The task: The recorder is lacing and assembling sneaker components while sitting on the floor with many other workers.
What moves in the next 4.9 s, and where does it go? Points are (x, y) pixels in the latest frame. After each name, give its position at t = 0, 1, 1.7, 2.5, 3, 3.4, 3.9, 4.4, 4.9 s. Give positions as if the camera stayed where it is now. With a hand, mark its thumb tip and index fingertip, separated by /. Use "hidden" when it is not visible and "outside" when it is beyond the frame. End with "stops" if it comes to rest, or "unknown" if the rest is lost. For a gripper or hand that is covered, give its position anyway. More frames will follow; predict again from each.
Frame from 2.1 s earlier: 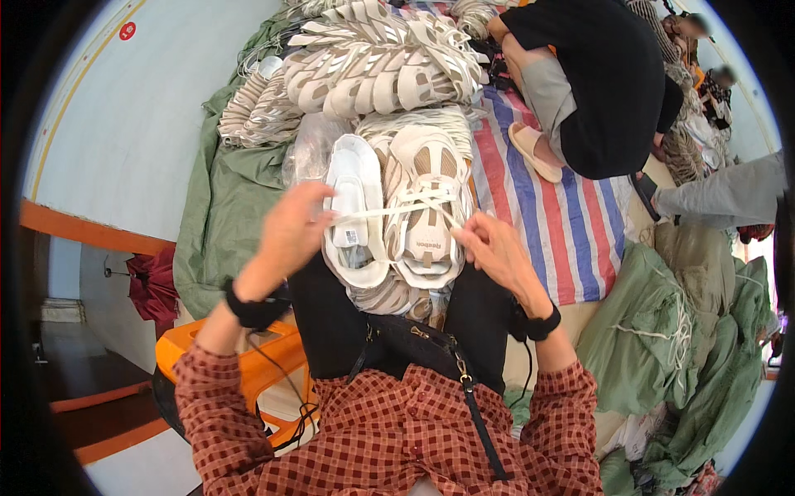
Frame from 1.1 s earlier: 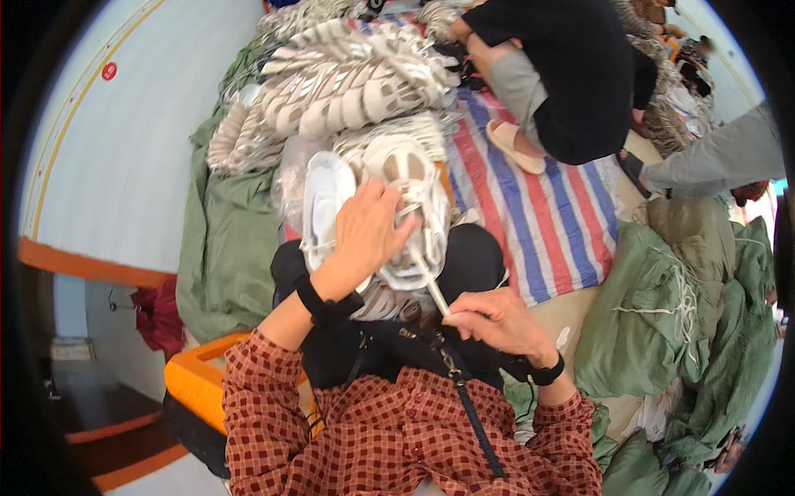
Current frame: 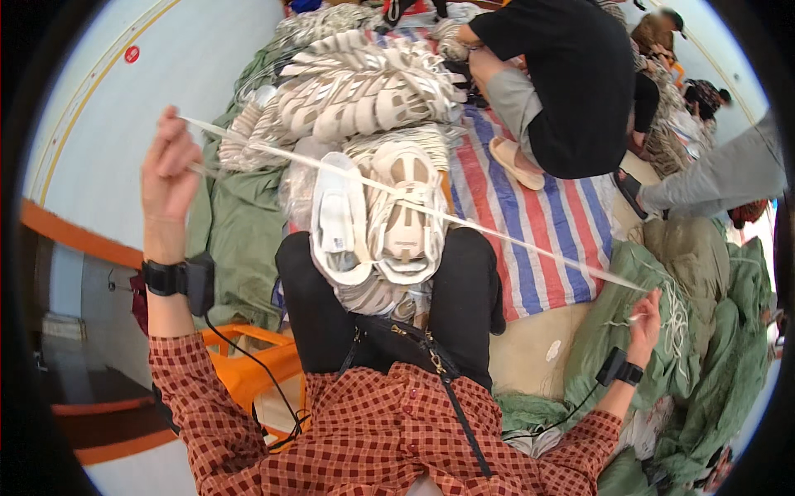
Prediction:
white shoelace: (405, 198) (396, 204) (407, 203) (404, 200) (407, 192) (409, 198) (394, 210) (389, 209) (386, 210)
left hand: (163, 124)/(174, 110) (363, 230)/(363, 227) (379, 214)/(375, 213) (378, 227)/(372, 212) (384, 224)/(388, 211) (385, 221)/(387, 208) (436, 314)/(435, 312) (430, 290)/(438, 288) (408, 288)/(414, 285)
right hand: (652, 299)/(656, 287) (468, 224)/(469, 222) (440, 210)/(441, 200) (434, 230)/(440, 204) (432, 237)/(429, 221) (422, 214)/(421, 210) (420, 217)/(421, 215) (413, 226)/(412, 224) (411, 223)/(408, 215)

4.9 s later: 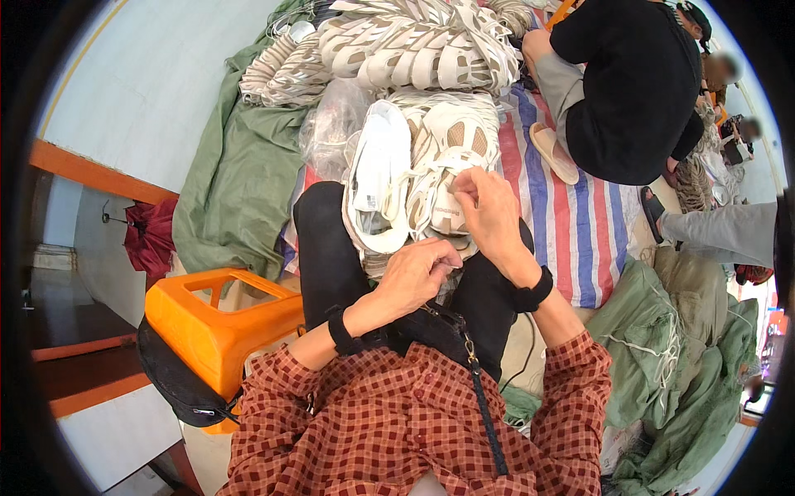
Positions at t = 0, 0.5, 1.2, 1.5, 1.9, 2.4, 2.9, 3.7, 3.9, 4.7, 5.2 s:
white shoelace: (440, 176) (423, 181) (465, 157) (469, 171) (468, 174) (466, 174) (462, 171) (481, 182) (459, 184) (470, 187) (452, 167)
left hand: (447, 266)/(453, 264) (429, 231)/(433, 224) (442, 191)/(448, 180) (447, 189)/(450, 176) (448, 193)/(458, 180) (442, 186)/(439, 168) (437, 179)/(440, 174) (440, 178)/(444, 167) (415, 177)/(407, 171) (439, 203)/(439, 186) (431, 200)/(434, 190)
right hand: (464, 197)/(464, 187) (444, 165)/(451, 161) (485, 153)/(484, 155) (475, 208)/(481, 197) (479, 207)/(482, 194) (488, 206)/(494, 198) (479, 202)/(476, 196) (551, 221)/(541, 216) (511, 229)/(504, 226) (539, 225)/(535, 220) (474, 186)/(478, 176)

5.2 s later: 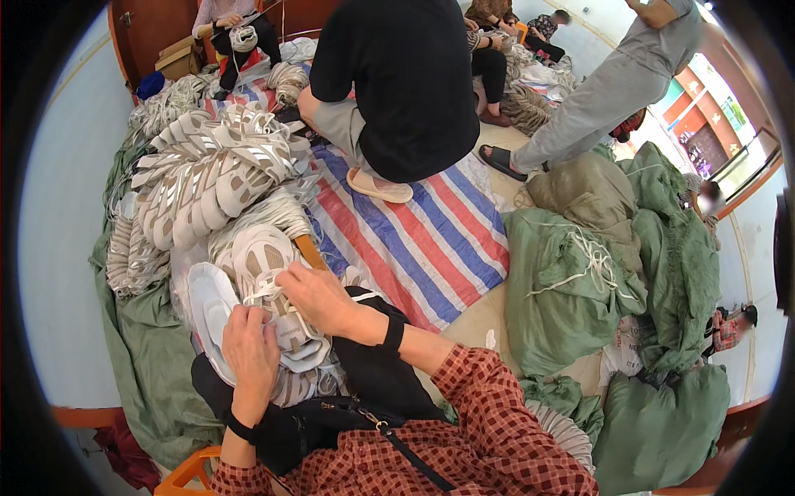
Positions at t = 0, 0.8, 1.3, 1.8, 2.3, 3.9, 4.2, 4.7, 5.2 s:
white shoelace: (265, 293) (270, 303) (274, 304) (278, 297) (278, 298) (335, 301) (312, 310) (297, 293) (269, 296)
left hand: (269, 328)/(263, 321) (103, 379)/(103, 383) (110, 387)/(102, 382) (279, 330)/(271, 316) (275, 328)/(262, 312) (255, 314)/(253, 312) (268, 313)/(264, 309) (291, 349)/(284, 345) (250, 311)/(254, 314)
right hand: (292, 294)/(287, 285) (314, 276)/(317, 274) (303, 315)/(305, 298) (319, 327)/(312, 320) (307, 312)/(305, 296) (432, 291)/(414, 286) (529, 298)/(521, 304) (454, 322)/(451, 320) (295, 322)/(291, 307)

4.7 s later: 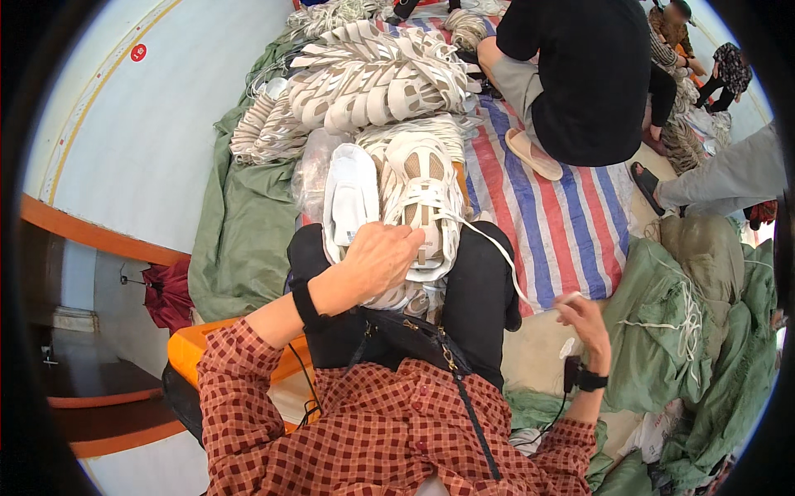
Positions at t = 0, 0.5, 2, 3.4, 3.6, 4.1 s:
white shoelace: (437, 208) (416, 195) (422, 205) (416, 215) (430, 208) (448, 213)
left hand: (410, 254)/(406, 247) (391, 200)/(393, 204) (387, 200)/(379, 190) (543, 330)/(541, 329) (512, 341)/(512, 333) (438, 226)/(444, 219)
right hand: (559, 307)/(556, 305) (428, 230)/(432, 214) (441, 229)/(456, 216) (448, 237)/(437, 225) (478, 244)/(465, 251) (443, 316)/(427, 293)

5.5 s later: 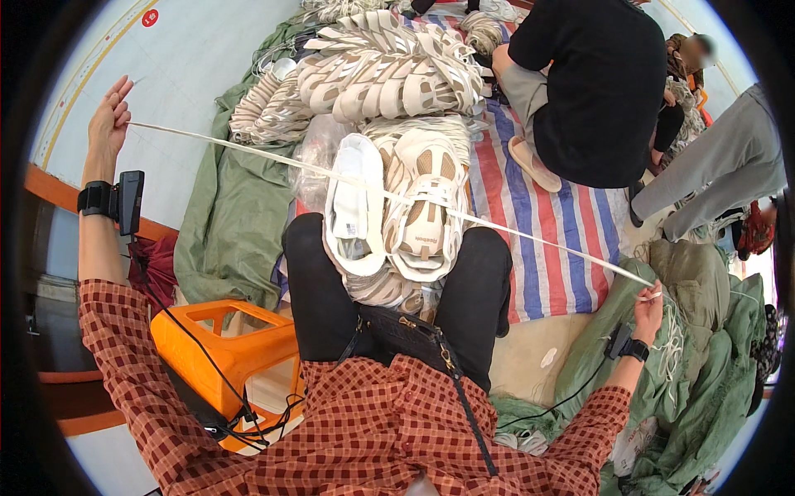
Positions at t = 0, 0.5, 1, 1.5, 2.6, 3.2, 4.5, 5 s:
left hand: (118, 90)/(125, 78) (178, 77)/(191, 69) (407, 244)/(411, 245) (402, 257)/(410, 247) (406, 284)/(412, 267) (412, 279)/(418, 263) (407, 240)/(401, 240) (450, 319)/(454, 310)
right hand: (659, 289)/(659, 281) (617, 264)/(614, 254) (466, 217)/(466, 216) (446, 255)/(445, 249) (458, 223)/(460, 220) (450, 224)/(454, 226) (432, 263)/(433, 263) (461, 273)/(447, 269)

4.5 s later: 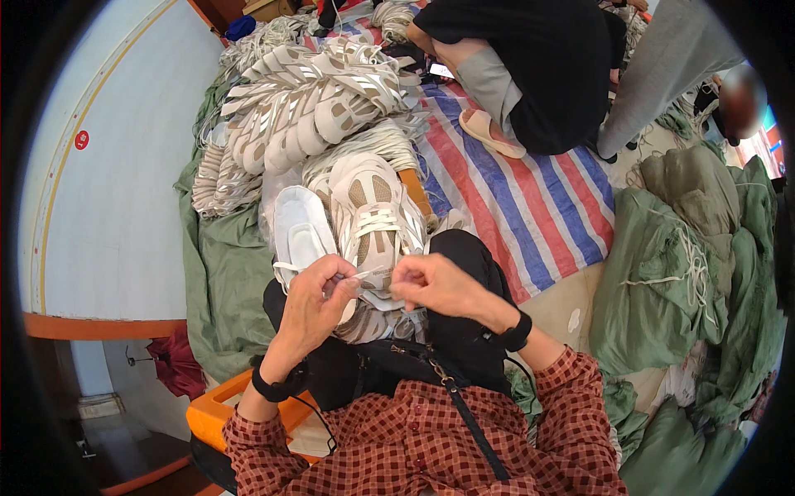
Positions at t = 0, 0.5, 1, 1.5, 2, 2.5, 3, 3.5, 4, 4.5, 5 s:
white shoelace: (375, 229) (379, 242) (371, 241) (392, 235) (373, 241) (330, 246) (290, 238) (385, 123) (394, 235) (378, 235) (370, 238)
left hand: (356, 282)/(352, 283) (425, 343)/(424, 335) (430, 353)/(434, 343) (382, 268)/(373, 261) (406, 302)/(403, 294) (170, 214)/(200, 205) (149, 202)/(179, 178) (247, 173)/(291, 191) (371, 286)/(365, 274) (353, 263)/(353, 254) (274, 240)/(283, 233)
right hand: (396, 290)/(397, 288) (428, 289)/(412, 290) (415, 314)/(396, 301) (485, 213)/(459, 227) (427, 279)/(407, 267) (403, 262)/(398, 253) (437, 264)/(428, 265) (411, 271)/(408, 246) (511, 258)/(503, 264) (435, 231)/(431, 209) (424, 237)/(414, 224)

